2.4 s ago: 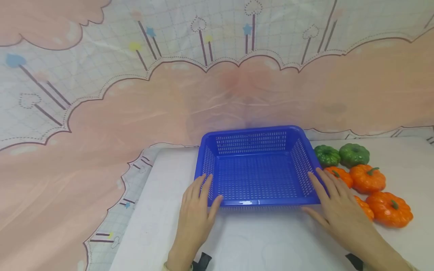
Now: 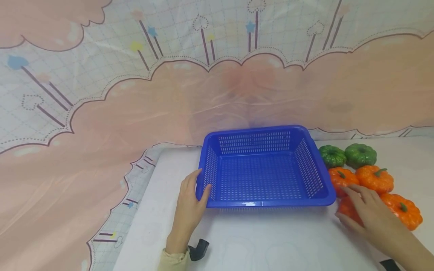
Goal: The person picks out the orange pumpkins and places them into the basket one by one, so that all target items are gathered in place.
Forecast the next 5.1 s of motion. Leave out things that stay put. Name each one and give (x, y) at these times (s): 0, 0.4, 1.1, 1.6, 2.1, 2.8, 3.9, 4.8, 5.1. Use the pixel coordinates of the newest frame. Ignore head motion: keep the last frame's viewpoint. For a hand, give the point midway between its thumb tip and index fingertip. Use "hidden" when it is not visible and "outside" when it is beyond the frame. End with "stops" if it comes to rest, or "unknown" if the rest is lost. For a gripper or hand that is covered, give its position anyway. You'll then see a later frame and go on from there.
small orange pumpkin: (351, 212) (351, 212) (354, 213) (354, 213) (355, 212) (359, 206) (360, 196) (357, 193) (346, 188)
right hand: (333, 203) (337, 207) (336, 208) (336, 207) (338, 206) (339, 201) (339, 192) (331, 179) (322, 178)

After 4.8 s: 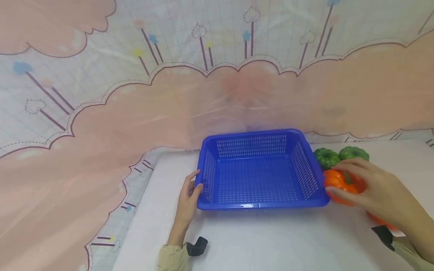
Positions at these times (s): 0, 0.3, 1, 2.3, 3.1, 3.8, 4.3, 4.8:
small orange pumpkin: (343, 187) (334, 183) (313, 176) (286, 170) (274, 166) (266, 164) (261, 163) (255, 162)
right hand: (325, 180) (317, 179) (295, 173) (269, 168) (258, 165) (251, 163) (245, 162) (240, 161)

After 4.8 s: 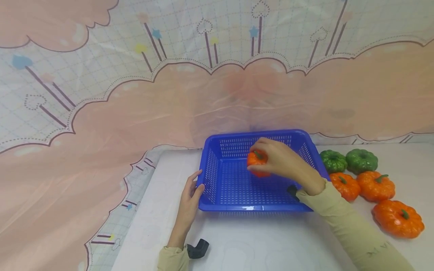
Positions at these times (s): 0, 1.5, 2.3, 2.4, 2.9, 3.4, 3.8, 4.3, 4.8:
small orange pumpkin: (260, 163) (249, 160) (247, 160) (246, 160) (248, 160) (249, 163) stops
right hand: (244, 162) (234, 158) (233, 158) (233, 158) (235, 158) (235, 160) (236, 161) (234, 160) (232, 157)

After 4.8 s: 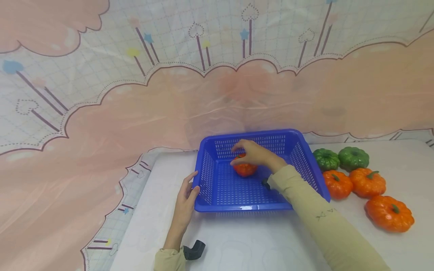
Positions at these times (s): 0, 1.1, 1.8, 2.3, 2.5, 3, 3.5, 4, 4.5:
right hand: (227, 158) (231, 159) (238, 159) (246, 158) (248, 158) (255, 156) (264, 156) (274, 158) (283, 159)

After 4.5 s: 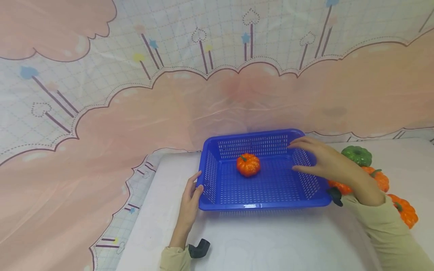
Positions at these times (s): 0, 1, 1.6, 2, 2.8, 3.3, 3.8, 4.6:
right hand: (285, 159) (301, 160) (313, 163) (320, 165) (326, 169) (327, 173) (326, 176) (326, 179)

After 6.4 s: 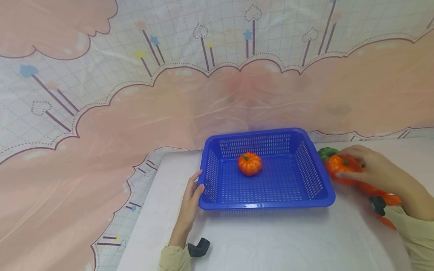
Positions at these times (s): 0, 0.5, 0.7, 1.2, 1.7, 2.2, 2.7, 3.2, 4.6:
small orange pumpkin: (344, 169) (344, 163) (345, 161) (343, 156) (339, 153) (331, 152) (320, 150) (309, 150) (287, 154)
right hand: (331, 166) (333, 162) (334, 159) (333, 154) (327, 152) (319, 150) (309, 150) (299, 149) (276, 153)

